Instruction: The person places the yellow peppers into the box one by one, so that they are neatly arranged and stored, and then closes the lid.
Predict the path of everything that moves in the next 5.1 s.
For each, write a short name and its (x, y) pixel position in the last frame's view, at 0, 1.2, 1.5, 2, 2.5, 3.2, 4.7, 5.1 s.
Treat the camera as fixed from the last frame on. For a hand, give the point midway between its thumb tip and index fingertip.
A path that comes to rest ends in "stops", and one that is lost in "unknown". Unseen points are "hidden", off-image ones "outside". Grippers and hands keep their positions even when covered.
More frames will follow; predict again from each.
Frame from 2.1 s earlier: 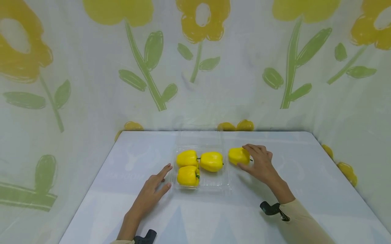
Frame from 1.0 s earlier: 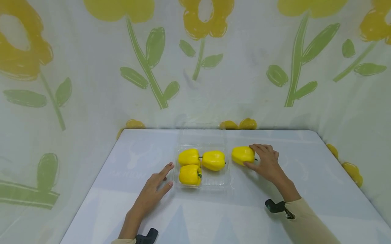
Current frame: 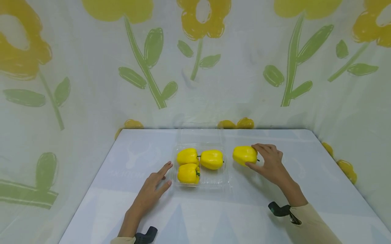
yellow bell pepper: (245, 156) (239, 159) (237, 160) (231, 161) (224, 162) (217, 166) (213, 173) (212, 173)
right hand: (248, 157) (243, 160) (240, 161) (234, 163) (227, 164) (220, 167) (217, 171) (217, 173)

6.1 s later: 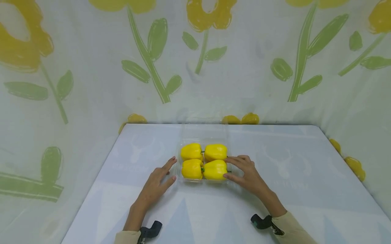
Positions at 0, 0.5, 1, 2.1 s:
right hand: (224, 169) (234, 158) (233, 147) (230, 137)

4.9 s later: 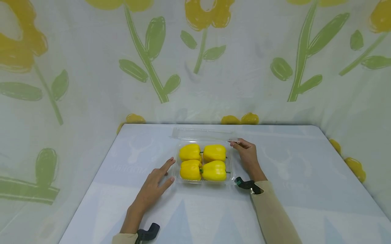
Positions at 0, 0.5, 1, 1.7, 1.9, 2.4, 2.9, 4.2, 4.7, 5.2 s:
right hand: (230, 142) (231, 142) (233, 142) (231, 145) (231, 145) (232, 147) (235, 162) (232, 185) (231, 183) (234, 172)

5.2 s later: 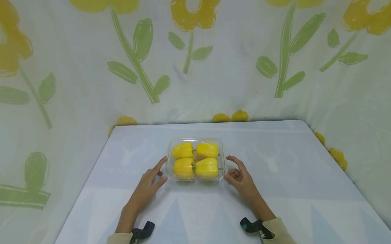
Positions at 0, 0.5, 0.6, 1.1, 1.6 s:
left hand: (165, 169) (164, 168) (163, 169) (165, 177) (165, 180)

